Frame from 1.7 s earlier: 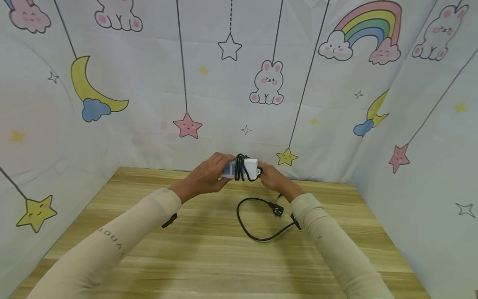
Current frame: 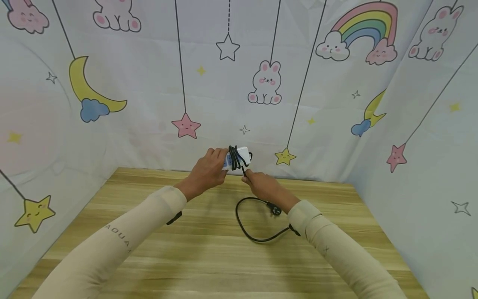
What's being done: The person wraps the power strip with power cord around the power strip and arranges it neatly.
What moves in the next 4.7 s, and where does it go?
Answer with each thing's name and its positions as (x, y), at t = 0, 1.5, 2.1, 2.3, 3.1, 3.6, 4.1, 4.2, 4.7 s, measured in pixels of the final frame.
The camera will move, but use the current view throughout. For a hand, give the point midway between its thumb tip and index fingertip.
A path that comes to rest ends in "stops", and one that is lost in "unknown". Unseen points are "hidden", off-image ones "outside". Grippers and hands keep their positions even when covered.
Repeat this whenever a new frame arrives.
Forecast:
white power strip with black cord: (235, 159) (229, 153) (225, 155) (225, 157) (230, 169) (231, 173) stops
left hand: (223, 160) (217, 155) (214, 156) (215, 158) (219, 167) (220, 170) (222, 173) stops
right hand: (242, 180) (249, 186) (247, 181) (245, 179) (243, 175) (244, 173) (244, 173) (244, 174) (246, 166)

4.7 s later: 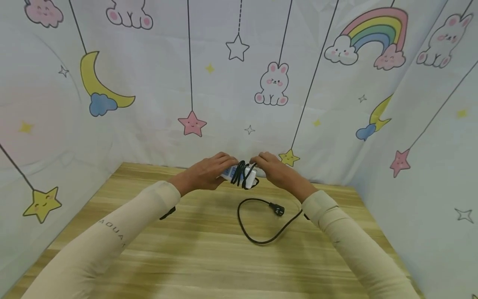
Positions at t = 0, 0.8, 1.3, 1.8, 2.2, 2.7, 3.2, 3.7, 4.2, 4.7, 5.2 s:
white power strip with black cord: (239, 174) (241, 172) (241, 170) (241, 170) (242, 169) (242, 166) (242, 165) (241, 161) (240, 158) stops
left hand: (229, 171) (231, 170) (231, 169) (232, 169) (233, 168) (233, 167) (234, 165) (233, 161) (231, 158) stops
right hand: (251, 166) (248, 158) (250, 156) (250, 154) (252, 153) (248, 159) unknown

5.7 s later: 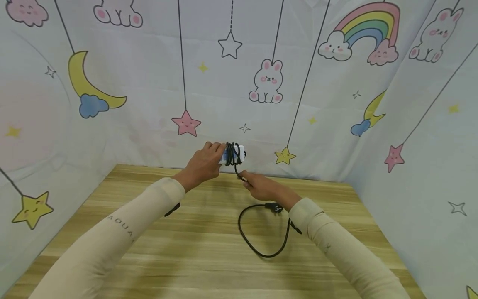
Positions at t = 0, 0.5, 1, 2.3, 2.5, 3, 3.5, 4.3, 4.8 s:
white power strip with black cord: (230, 154) (230, 156) (234, 162) (236, 172) (236, 172) (237, 170) (237, 170) (237, 169) (239, 165)
left hand: (219, 155) (220, 155) (222, 161) (225, 169) (226, 169) (227, 169) (228, 169) (227, 169) (230, 165)
right hand: (236, 179) (238, 179) (240, 176) (238, 166) (238, 165) (242, 160) (244, 159) (245, 156) (250, 156)

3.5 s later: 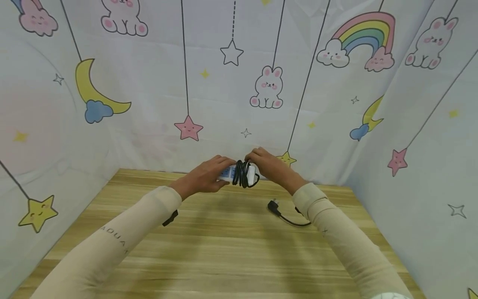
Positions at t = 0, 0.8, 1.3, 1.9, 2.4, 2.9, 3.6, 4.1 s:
white power strip with black cord: (238, 174) (238, 173) (240, 168) (242, 166) (241, 163) (238, 159) stops
left hand: (229, 173) (229, 172) (231, 169) (234, 167) (234, 164) (230, 160) (230, 161) (226, 160)
right hand: (245, 162) (246, 159) (251, 160) (250, 169) (248, 171) (243, 177) (238, 176) (236, 180)

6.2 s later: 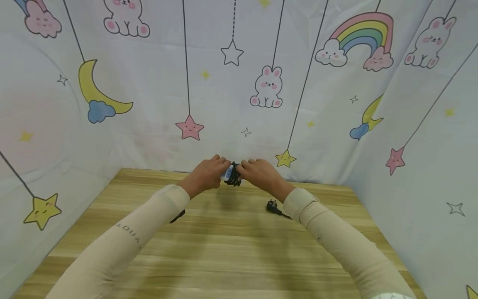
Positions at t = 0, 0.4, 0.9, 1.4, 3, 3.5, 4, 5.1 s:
white power strip with black cord: (232, 174) (233, 177) (232, 177) (239, 180) (244, 175) (246, 171) (244, 167) (237, 160)
left hand: (219, 171) (220, 175) (220, 173) (228, 176) (233, 175) (235, 172) (234, 168) (228, 162)
right hand: (237, 174) (241, 169) (246, 165) (240, 165) (239, 172) unknown

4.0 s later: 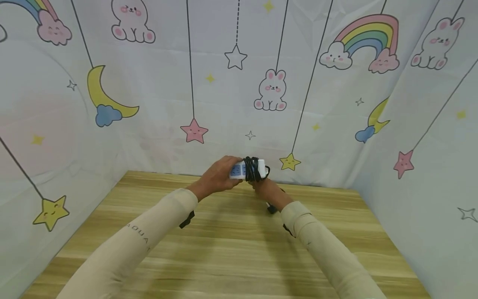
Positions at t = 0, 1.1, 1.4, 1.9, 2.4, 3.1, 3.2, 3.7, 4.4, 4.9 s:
white power strip with black cord: (248, 169) (241, 163) (241, 163) (239, 162) (236, 159) (235, 157) (234, 156) (228, 157) (228, 163) (234, 170)
left hand: (238, 171) (232, 165) (231, 165) (229, 164) (226, 162) (225, 160) (224, 160) (218, 162) (216, 167) (220, 171)
right hand: (247, 183) (241, 182) (241, 182) (242, 186) (242, 187) (251, 195) (253, 196) (254, 197) (248, 190) (246, 184)

